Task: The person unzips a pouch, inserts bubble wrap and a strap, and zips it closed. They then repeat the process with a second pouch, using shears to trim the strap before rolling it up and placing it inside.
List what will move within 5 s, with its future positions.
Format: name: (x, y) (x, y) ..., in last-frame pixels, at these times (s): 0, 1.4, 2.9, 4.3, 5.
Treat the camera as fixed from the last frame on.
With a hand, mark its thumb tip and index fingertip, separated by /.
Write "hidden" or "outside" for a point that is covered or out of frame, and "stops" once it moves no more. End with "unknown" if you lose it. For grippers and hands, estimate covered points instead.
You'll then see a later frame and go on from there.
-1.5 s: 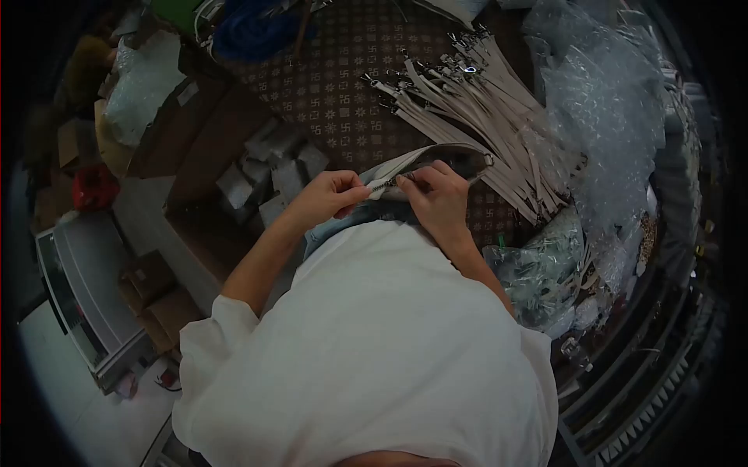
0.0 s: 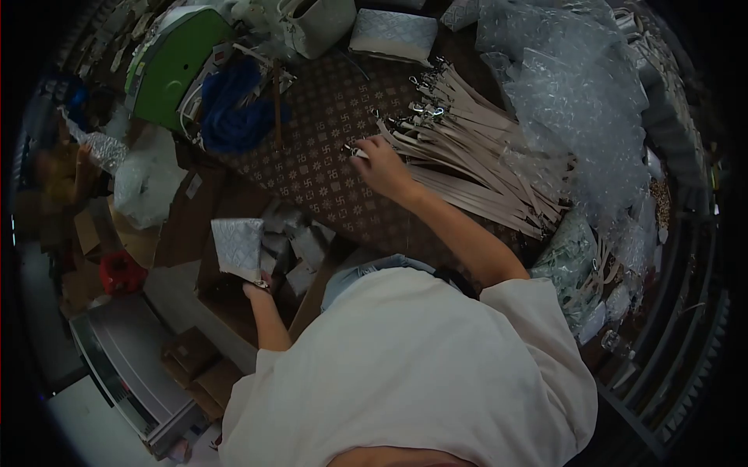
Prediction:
pale patterned zip pouch: (394, 35) (438, 230) (451, 249) (460, 251) (451, 258)
clear bubble wrap sheet: hidden (568, 149) (568, 149) (433, 191) (438, 279)
left hand: (261, 251)/(252, 242) (401, 212)/(401, 194) (406, 235)/(418, 209) (392, 186)/(397, 167) (403, 277)/(420, 262)
right hand: (354, 160)/(358, 143) (467, 244)/(468, 238) (572, 148)/(582, 133) (492, 229)/(485, 168) (470, 297)/(476, 290)

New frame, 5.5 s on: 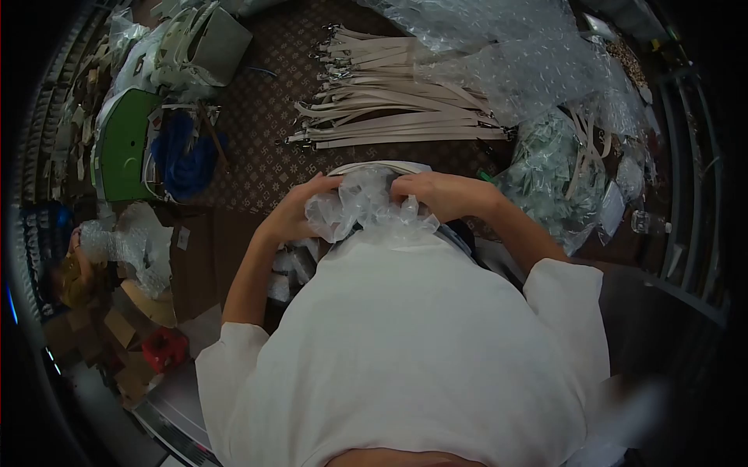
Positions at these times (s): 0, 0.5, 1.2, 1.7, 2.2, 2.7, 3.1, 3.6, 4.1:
clear bubble wrap sheet: (369, 205) (375, 190) (372, 179) (371, 188) (370, 199) stops
beige strap with metal clasps: hidden hidden hidden hidden hidden (367, 131) (376, 130) (227, 154) (216, 207)
left hand: (338, 225)/(346, 193) (344, 221)/(350, 194) (357, 201)/(350, 199) (374, 217)/(370, 215) (377, 223)/(376, 218) (347, 182)/(349, 174) (358, 194)/(358, 182) (297, 178)/(305, 186) (299, 218)/(307, 220)
right hand: (425, 214)/(401, 201) (415, 203)/(405, 188) (405, 198)/(419, 194) (386, 172)/(380, 163) (406, 121)/(408, 114) (414, 120)/(411, 114) (412, 120)/(408, 113) (390, 91)/(398, 93) (393, 139)/(397, 134)

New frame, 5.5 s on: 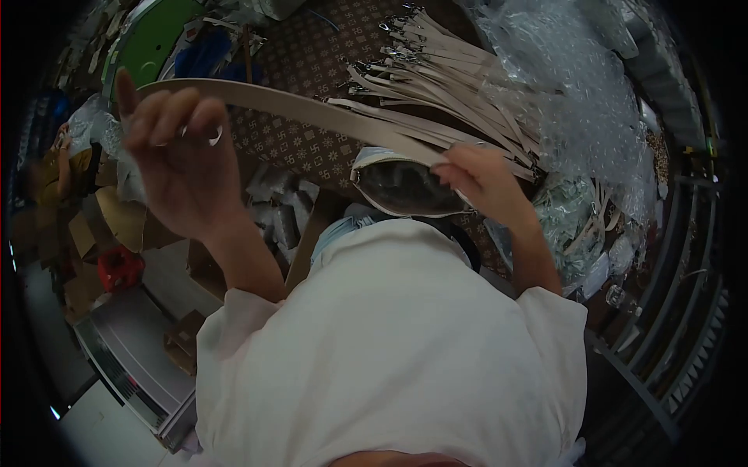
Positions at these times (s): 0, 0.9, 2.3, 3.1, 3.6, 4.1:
pale patterned zip pouch: (409, 183) (409, 183) (403, 174) (406, 171) (381, 131) (341, 141)
beige strap with metal clasps: (310, 111) (408, 177) (422, 187) (415, 181) (381, 131) (381, 131)
left hand: (129, 128)/(142, 72) (270, 195)/(314, 217) (416, 203)/(410, 197) (400, 189)/(406, 187) (379, 173)/(365, 179) (360, 205)/(352, 213)
right hand: (441, 175)/(442, 168) (488, 181)/(483, 189) (446, 177)/(444, 171) (445, 177)/(440, 172) (407, 144)/(413, 143) (367, 212)/(357, 200)

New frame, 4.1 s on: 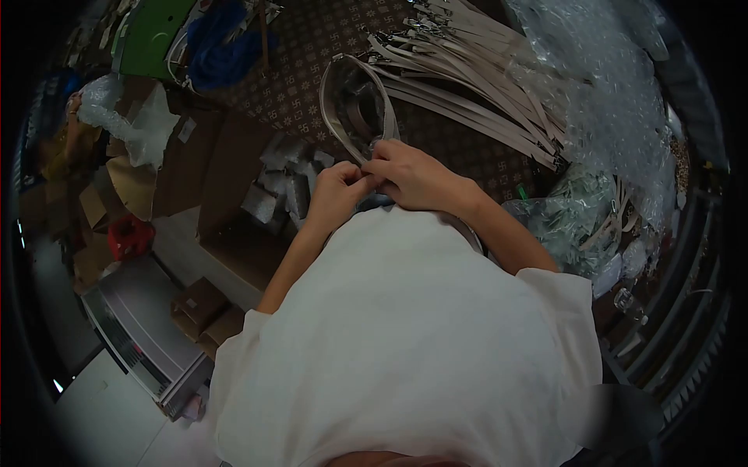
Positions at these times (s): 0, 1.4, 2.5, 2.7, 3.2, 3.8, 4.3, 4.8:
pale patterned zip pouch: (358, 111) (319, 127) hidden hidden hidden hidden hidden hidden
pale patterned zip pouch: hidden hidden outside outside outside (436, 128) (459, 167) (457, 153)
left hand: (374, 178)/(365, 186) (297, 119)/(314, 92) (269, 60)/(249, 54) (311, 46)/(295, 38) (309, 48)/(294, 40) (362, 92)/(371, 82) (410, 156)/(416, 121) (413, 144)/(415, 108)
right hand: (381, 186)/(371, 173) (299, 94)/(317, 52) outside outside (419, 1)/(410, 3) (510, 171)/(510, 145) (594, 213)/(600, 214) (592, 230)/(593, 235)

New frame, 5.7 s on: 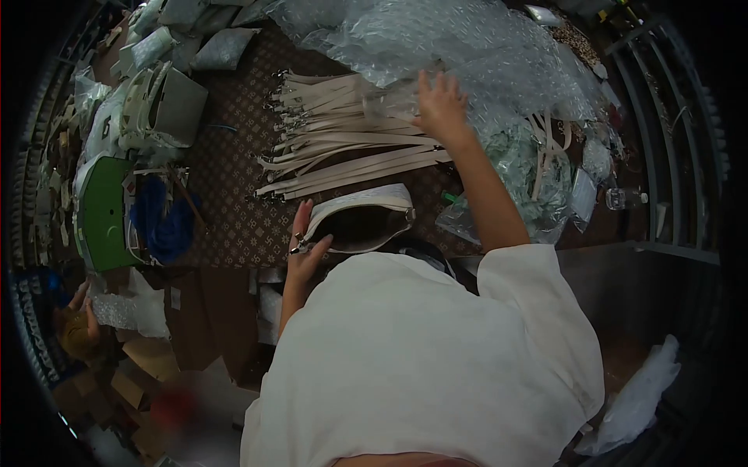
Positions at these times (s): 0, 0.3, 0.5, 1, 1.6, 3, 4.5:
clear bubble wrap sheet: (430, 99) (441, 97) (372, 141) (294, 132) (309, 165) (361, 225) (354, 242)
left hand: (331, 239)/(305, 203) (284, 250)/(238, 210) (322, 217)/(292, 180) (255, 176)/(235, 157) (260, 198)/(261, 192) (332, 239)/(336, 231) (304, 208)/(303, 219)
right hand: (421, 105)/(425, 79) (468, 122)/(466, 101) (368, 160)/(338, 141) (399, 79)/(396, 75) (372, 157)/(370, 132) (396, 239)/(391, 231) (393, 123)/(400, 122)

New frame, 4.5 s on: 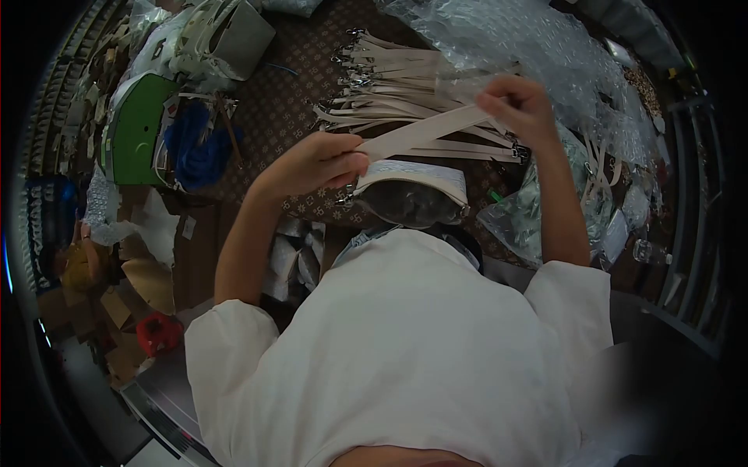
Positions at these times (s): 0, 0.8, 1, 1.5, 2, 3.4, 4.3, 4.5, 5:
beige strap with metal clasps: (423, 131) (427, 167) (417, 170) (358, 194) (336, 148) (331, 183) (339, 180) stops
small black thread shears: hidden hidden hidden hidden hidden (511, 119) (379, 191) (380, 192) (391, 181)
left hand: (366, 159)/(361, 171) (316, 223)/(322, 219) (321, 197)/(327, 174) (339, 210)/(293, 149) (343, 160)/(352, 147) (326, 198)/(364, 207) (336, 205)/(362, 175) stops
right hand: (478, 103)/(484, 105) (556, 111)/(557, 112) (489, 177)/(476, 153) (412, 193)/(415, 200) (368, 187)/(370, 180) (501, 125)/(497, 123) (378, 207)/(362, 178) (380, 209)/(364, 177) (384, 200)/(374, 164)

